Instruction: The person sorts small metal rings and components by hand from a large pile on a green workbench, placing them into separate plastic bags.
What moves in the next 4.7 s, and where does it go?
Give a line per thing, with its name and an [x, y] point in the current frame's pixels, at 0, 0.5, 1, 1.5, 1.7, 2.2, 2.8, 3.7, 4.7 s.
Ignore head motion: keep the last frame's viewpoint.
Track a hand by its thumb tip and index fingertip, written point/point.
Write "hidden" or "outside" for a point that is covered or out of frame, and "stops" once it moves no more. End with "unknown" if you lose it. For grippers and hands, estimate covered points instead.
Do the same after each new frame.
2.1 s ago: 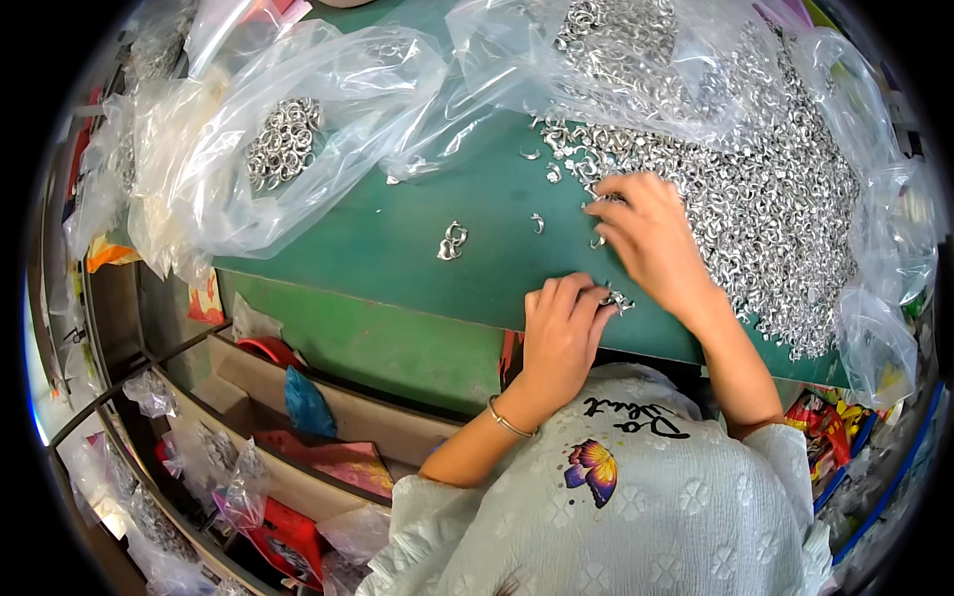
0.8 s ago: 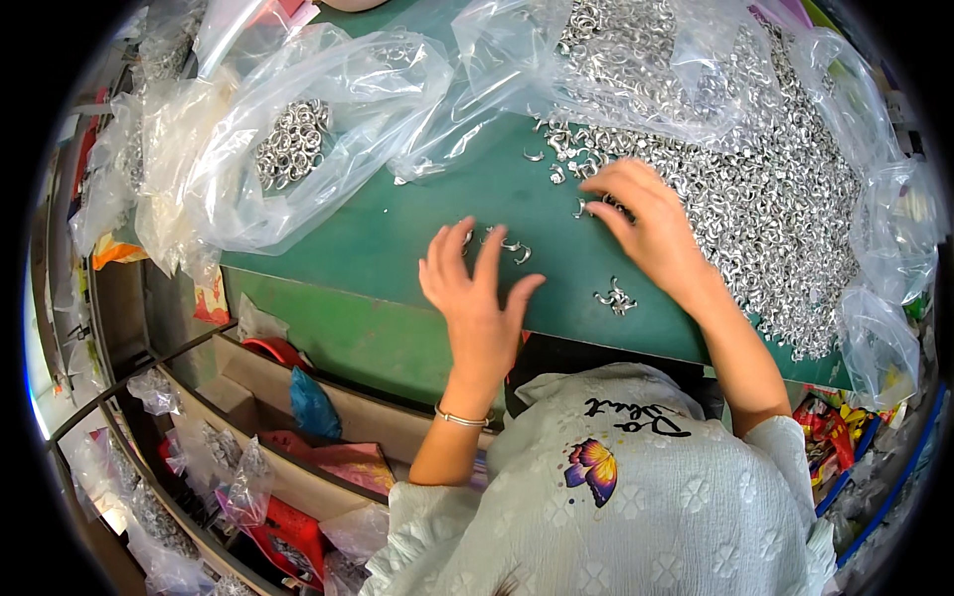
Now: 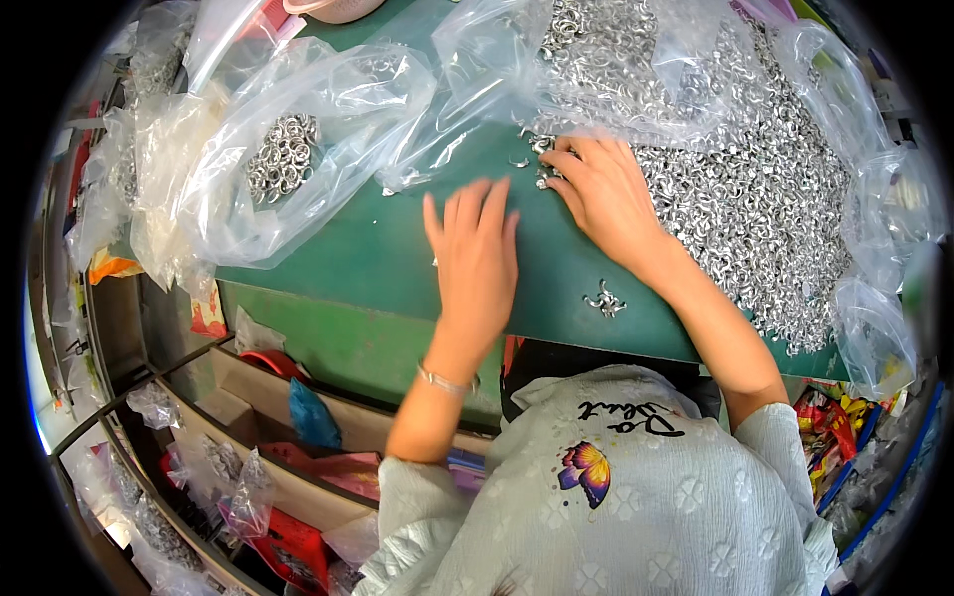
bunch of curved silver metal pieces: [450, 250] [450, 250] [450, 250] [450, 250] [450, 250] [450, 250] [450, 250] [469, 236] [446, 247]
left hand: [509, 216]/[509, 189] [494, 250]/[489, 235] [542, 247]/[541, 227] [560, 237]/[559, 204] [573, 246]/[575, 214] [571, 263]/[590, 228] [550, 286]/[557, 258] [496, 254]/[493, 244] [558, 235]/[558, 207]
right hand: [556, 178]/[549, 163] [563, 203]/[565, 193] [575, 247]/[573, 230] [615, 240]/[617, 230] [631, 243]/[634, 226] [595, 261]/[597, 244] [615, 245]/[615, 238] [594, 227]/[589, 207] [600, 215]/[592, 190]

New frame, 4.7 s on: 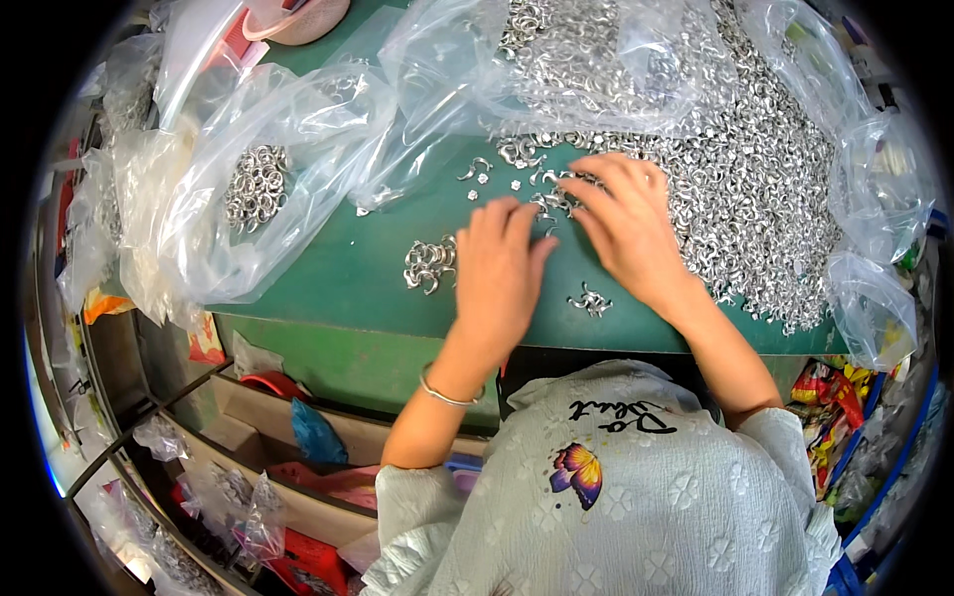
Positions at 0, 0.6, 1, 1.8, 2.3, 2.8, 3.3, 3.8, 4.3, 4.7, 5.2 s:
left hand: [538, 237]/[536, 209] [515, 239]/[517, 211] [495, 271]/[486, 243] [523, 276]/[499, 238] [479, 293]/[444, 259] [517, 306]/[503, 272] [530, 314]/[524, 281] [536, 282]/[532, 251] [516, 279]/[510, 246] [516, 279]/[507, 245] [572, 317]/[575, 296]
right hand: [580, 213]/[569, 189] [590, 220]/[592, 199] [558, 270]/[558, 253] [557, 206]/[550, 181] [581, 220]/[580, 193] [531, 215]/[512, 168] [600, 226]/[584, 197] [582, 239]/[575, 221] [604, 227]/[603, 212] [566, 256]/[562, 236] [612, 280]/[605, 266]

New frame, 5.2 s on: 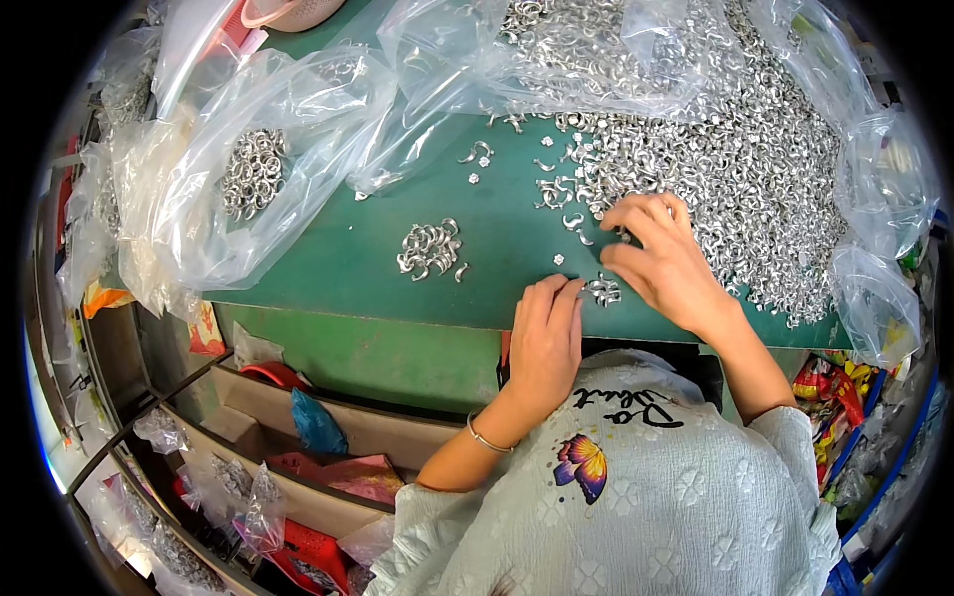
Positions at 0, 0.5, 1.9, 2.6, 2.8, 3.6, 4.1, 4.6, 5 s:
left hand: [575, 303]/[578, 282] [539, 243]/[538, 220] [492, 220]/[492, 192] [497, 243]/[503, 211] [482, 268]/[481, 239] [511, 272]/[492, 247] [524, 259]/[523, 229] [555, 296]/[560, 269] [461, 257]/[437, 238]
right hand: [616, 266]/[609, 252] [593, 241]/[592, 226] [553, 212]/[546, 195] [556, 237]/[553, 229] [553, 259]/[549, 259] [540, 243]/[533, 231] [567, 230]/[561, 216] [508, 219]/[503, 207] [556, 207]/[544, 176]

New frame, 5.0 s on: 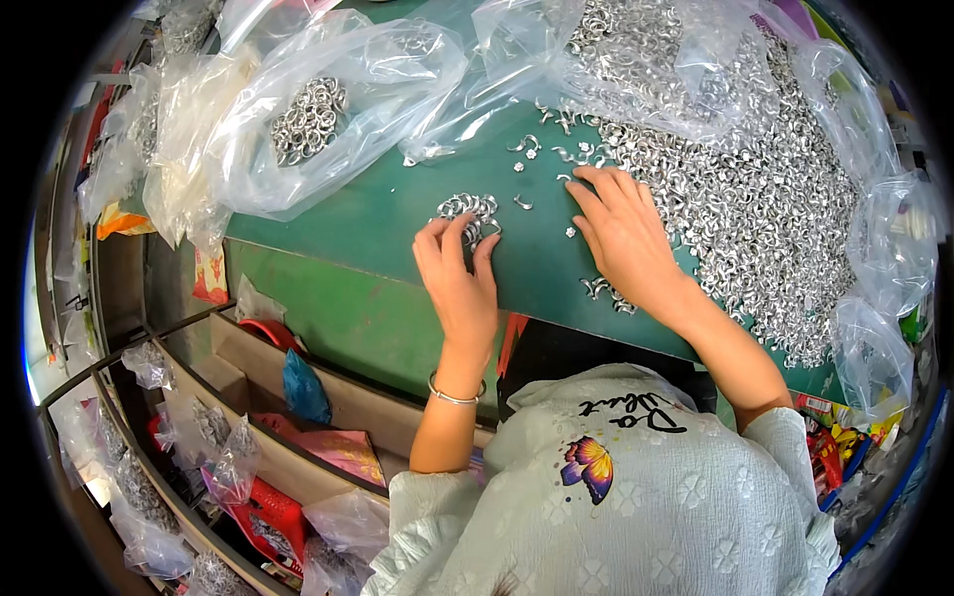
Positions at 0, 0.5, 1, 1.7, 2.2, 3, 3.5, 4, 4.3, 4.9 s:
curved silver metal piece: hidden hidden hidden hidden hidden hidden hidden hidden [523, 214] [503, 244]
left hand: [490, 241]/[472, 218] [499, 213]/[494, 197] [493, 177]/[491, 171] [517, 197]/[513, 187] [528, 227]/[530, 198] [571, 253]/[576, 225] [535, 212]/[541, 191] [532, 223]/[537, 208] [519, 219]/[522, 209] [496, 244]/[504, 226]
right hand: [587, 211]/[581, 180] [589, 214]/[578, 185] [570, 174]/[569, 170] [558, 178]/[557, 166] [578, 193]/[578, 190] [609, 238]/[606, 219] [553, 150]/[549, 132] [568, 163]/[549, 136] [540, 170]/[526, 155] [550, 195]/[538, 185]

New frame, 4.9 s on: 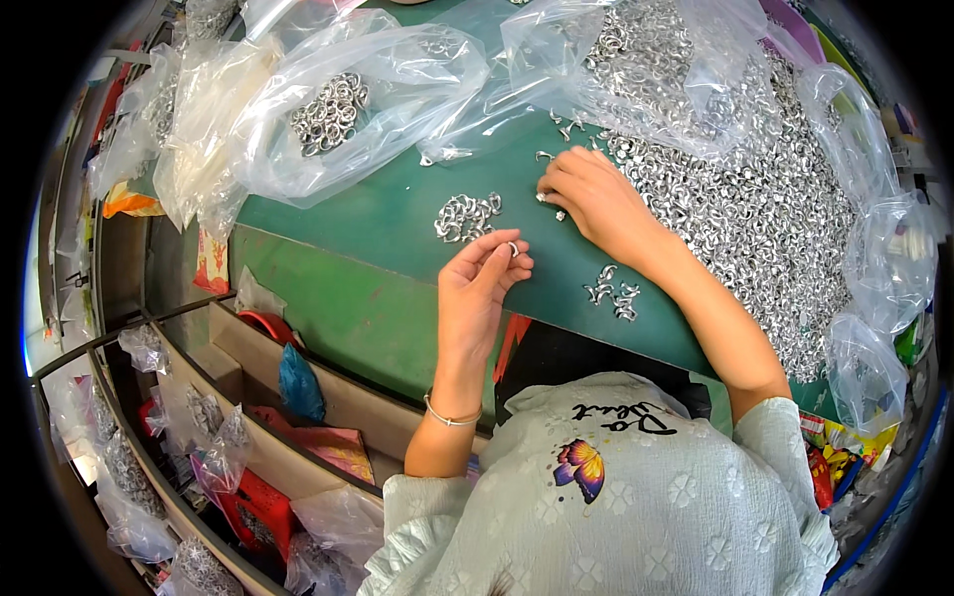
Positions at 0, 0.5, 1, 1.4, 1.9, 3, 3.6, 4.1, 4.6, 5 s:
curved silver metal piece: [511, 247] [516, 248] [525, 278] [565, 281] [714, 298] hidden hidden hidden hidden hidden
left hand: [505, 246]/[514, 229] [516, 259]/[517, 232] [522, 280]/[523, 261] [566, 286]/[567, 264] [706, 301]/[711, 288] [745, 311]/[748, 299] [718, 302]/[720, 289] [719, 311]/[720, 300] stops
right hand: [559, 203]/[548, 192] [559, 221]/[553, 201] [572, 202]/[566, 194] [627, 238]/[607, 241] [722, 309]/[721, 292] [810, 414]/[808, 413] [829, 403]/[826, 398] [838, 387]/[841, 390] stops

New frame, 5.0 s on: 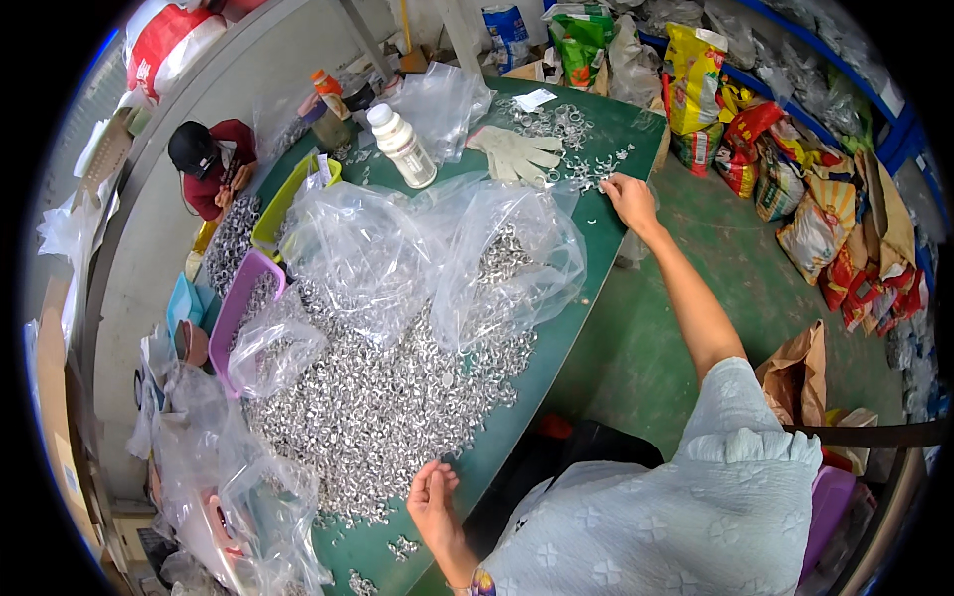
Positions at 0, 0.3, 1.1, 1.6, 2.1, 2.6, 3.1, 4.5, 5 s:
small silver metal component: [604, 183] [618, 178] [453, 459] hidden hidden hidden hidden hidden hidden
left hand: [434, 471]/[434, 460] [437, 470]/[437, 459] [437, 489]/[439, 475] [418, 511]/[419, 498] [397, 565]/[388, 557] [362, 533]/[342, 525] [378, 532]/[361, 523] [363, 540]/[347, 527] [363, 537]/[351, 529]
right hand: [603, 184]/[609, 188] [622, 178]/[613, 182] [472, 444]/[447, 447] [386, 324]/[370, 317] [347, 292]/[351, 259] [386, 516]/[380, 515] [366, 498]/[358, 499] [378, 501]/[361, 501] [350, 506]/[341, 501]

